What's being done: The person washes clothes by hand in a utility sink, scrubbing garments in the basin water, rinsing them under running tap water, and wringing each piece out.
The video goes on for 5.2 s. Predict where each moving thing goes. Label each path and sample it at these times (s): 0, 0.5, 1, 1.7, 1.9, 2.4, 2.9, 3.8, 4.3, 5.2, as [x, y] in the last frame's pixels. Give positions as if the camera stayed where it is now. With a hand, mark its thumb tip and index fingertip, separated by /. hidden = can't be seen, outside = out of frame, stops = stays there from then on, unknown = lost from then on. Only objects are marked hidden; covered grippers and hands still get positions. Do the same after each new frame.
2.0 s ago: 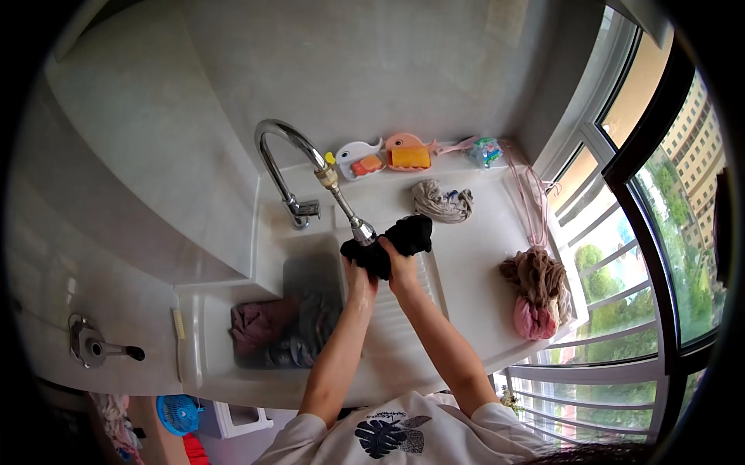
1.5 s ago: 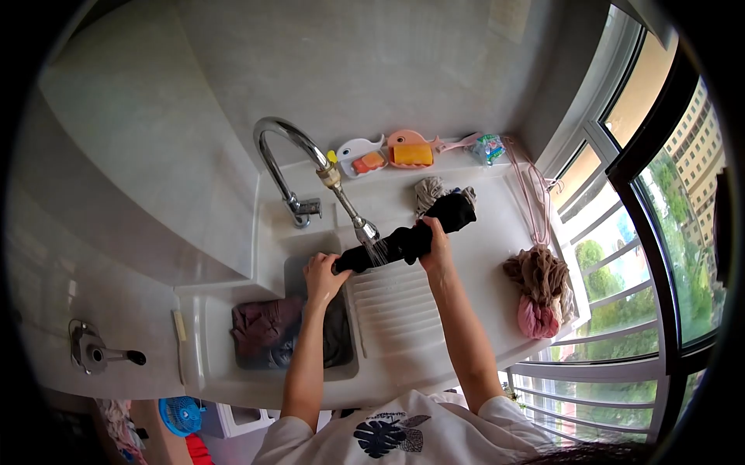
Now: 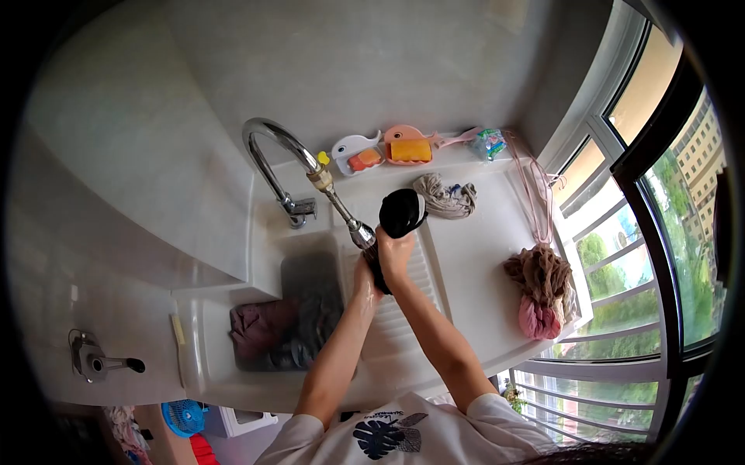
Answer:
black garment with white trim: [393, 230] [396, 238] [396, 238] [389, 246] [387, 250] [395, 262] [385, 295] [369, 257] [467, 250] [481, 272]
left hand: [367, 247]/[379, 244] [364, 239]/[373, 231] [374, 242]/[369, 242] [357, 235]/[352, 227] [318, 222]/[319, 231] [353, 270]/[333, 244] [344, 280]/[376, 266] [360, 257]/[382, 248] [448, 267]/[454, 267] [445, 273]/[443, 257]
right hand: [382, 232]/[385, 234] [379, 242]/[383, 232] [379, 247]/[379, 242] [385, 239]/[369, 240] [389, 237]/[368, 236] [398, 248]/[378, 254] [368, 295]/[378, 278] [364, 274]/[373, 276] [461, 258]/[478, 248] [502, 250]/[519, 233]

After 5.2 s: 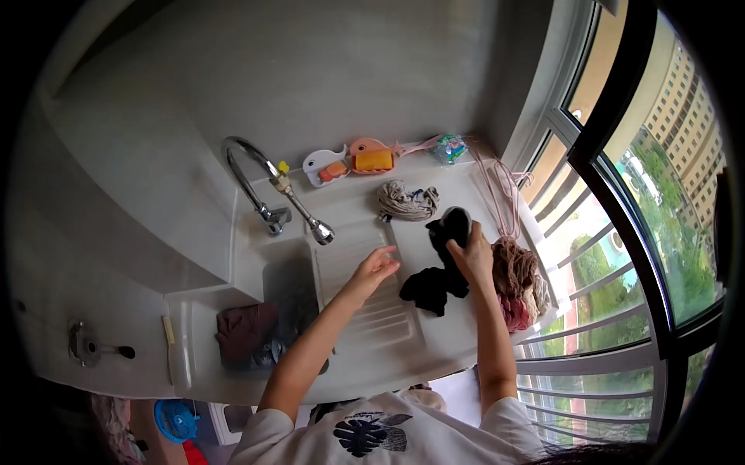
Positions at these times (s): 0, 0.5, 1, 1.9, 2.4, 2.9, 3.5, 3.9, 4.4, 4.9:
black garment with white trim: [439, 265] [469, 265] stops
mauve drawstring pants: [246, 332] [246, 332] [245, 330] [269, 326] [263, 332] [264, 329] [256, 298] [259, 314] [268, 308] [266, 309]
left hand: [396, 263]/[397, 250] [286, 318]/[289, 315] [264, 358]/[272, 349] [265, 342]/[265, 327] [238, 346]/[235, 322] [235, 343]/[231, 334] [220, 303]/[227, 292] [283, 310]/[281, 291] [272, 291]/[270, 279] [256, 277]/[269, 275]
right hand: [453, 241]/[471, 224] [415, 274]/[425, 253] [265, 317]/[260, 299] [288, 324]/[278, 313] [294, 330]/[297, 307] [298, 327]/[303, 314] [299, 249]/[298, 248] [291, 299]/[288, 279] [291, 290]/[294, 283] [261, 270]/[268, 274]

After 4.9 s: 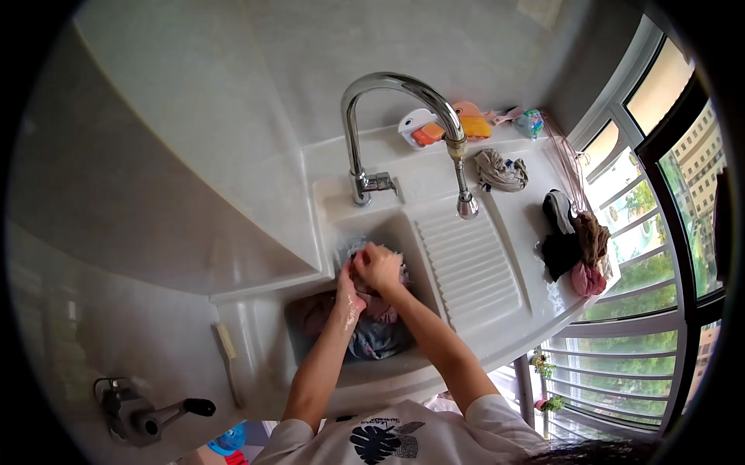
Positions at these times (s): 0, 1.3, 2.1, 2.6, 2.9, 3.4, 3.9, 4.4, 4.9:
mauve drawstring pants: [361, 296] [386, 303] [459, 273] [473, 283] [453, 273] [448, 275] [430, 278] [439, 274] [443, 276]
left hand: [347, 260]/[362, 255] [401, 307]/[402, 263] [389, 257]/[391, 244] [410, 263]/[411, 248] [366, 300]/[360, 270] [373, 289]/[372, 282] [359, 276]/[373, 268] [359, 287]/[360, 279] [371, 286]/[361, 283]
right hand: [361, 251]/[370, 254] [401, 277]/[393, 272] [525, 246]/[520, 243] [410, 304]/[429, 243] [395, 296]/[378, 271] [380, 281]/[376, 267] [370, 311]/[363, 299] [383, 260]/[375, 241] [379, 271]/[381, 269]

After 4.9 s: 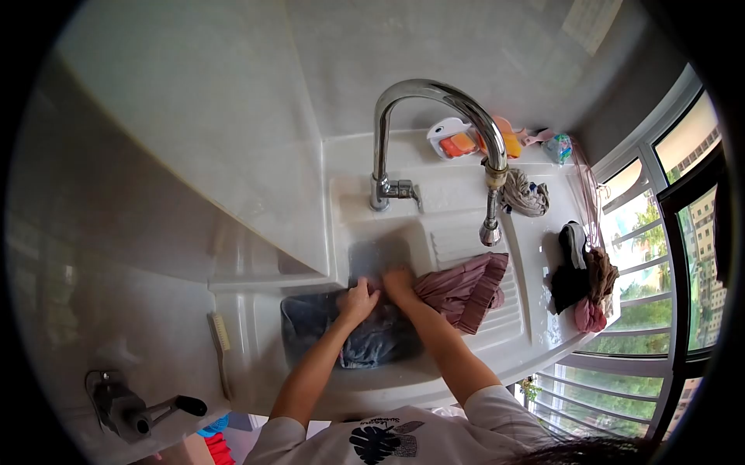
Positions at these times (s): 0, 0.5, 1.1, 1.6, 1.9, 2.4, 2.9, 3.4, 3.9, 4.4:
mauve drawstring pants: [449, 292] [429, 298] [447, 290] [444, 290] [417, 283] [429, 298] [436, 282] [436, 286] [499, 282] [518, 300]
left hand: [376, 293]/[366, 288] [355, 266]/[391, 269] [380, 294]/[364, 267] [369, 290]/[365, 279] [355, 276]/[367, 267] [365, 272]/[383, 266] [380, 308]/[370, 282] [380, 300]/[379, 275] [414, 297]/[408, 270] [477, 272]/[481, 250]
right hand: [385, 277]/[388, 274] [370, 331]/[365, 320] [377, 274]/[367, 259] [384, 269]/[387, 263] [404, 263]/[387, 254] [373, 331]/[362, 323] [381, 280]/[380, 254] [422, 320]/[417, 300] [563, 288]/[553, 270] [518, 308]/[539, 253]

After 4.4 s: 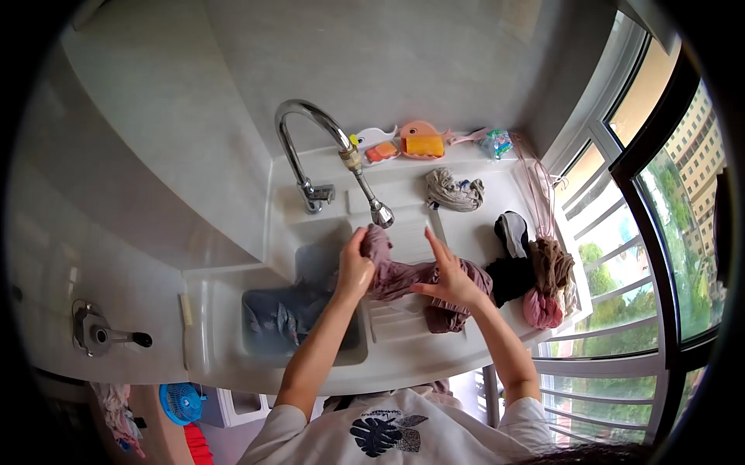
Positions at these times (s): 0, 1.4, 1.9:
mauve drawstring pants: [419, 280] [443, 275] [445, 272]
left hand: [369, 251]/[372, 232] [355, 243]/[351, 245] [338, 197]/[325, 202]
right hand: [417, 287]/[431, 231] [420, 274]/[417, 249] [381, 269]/[381, 240]

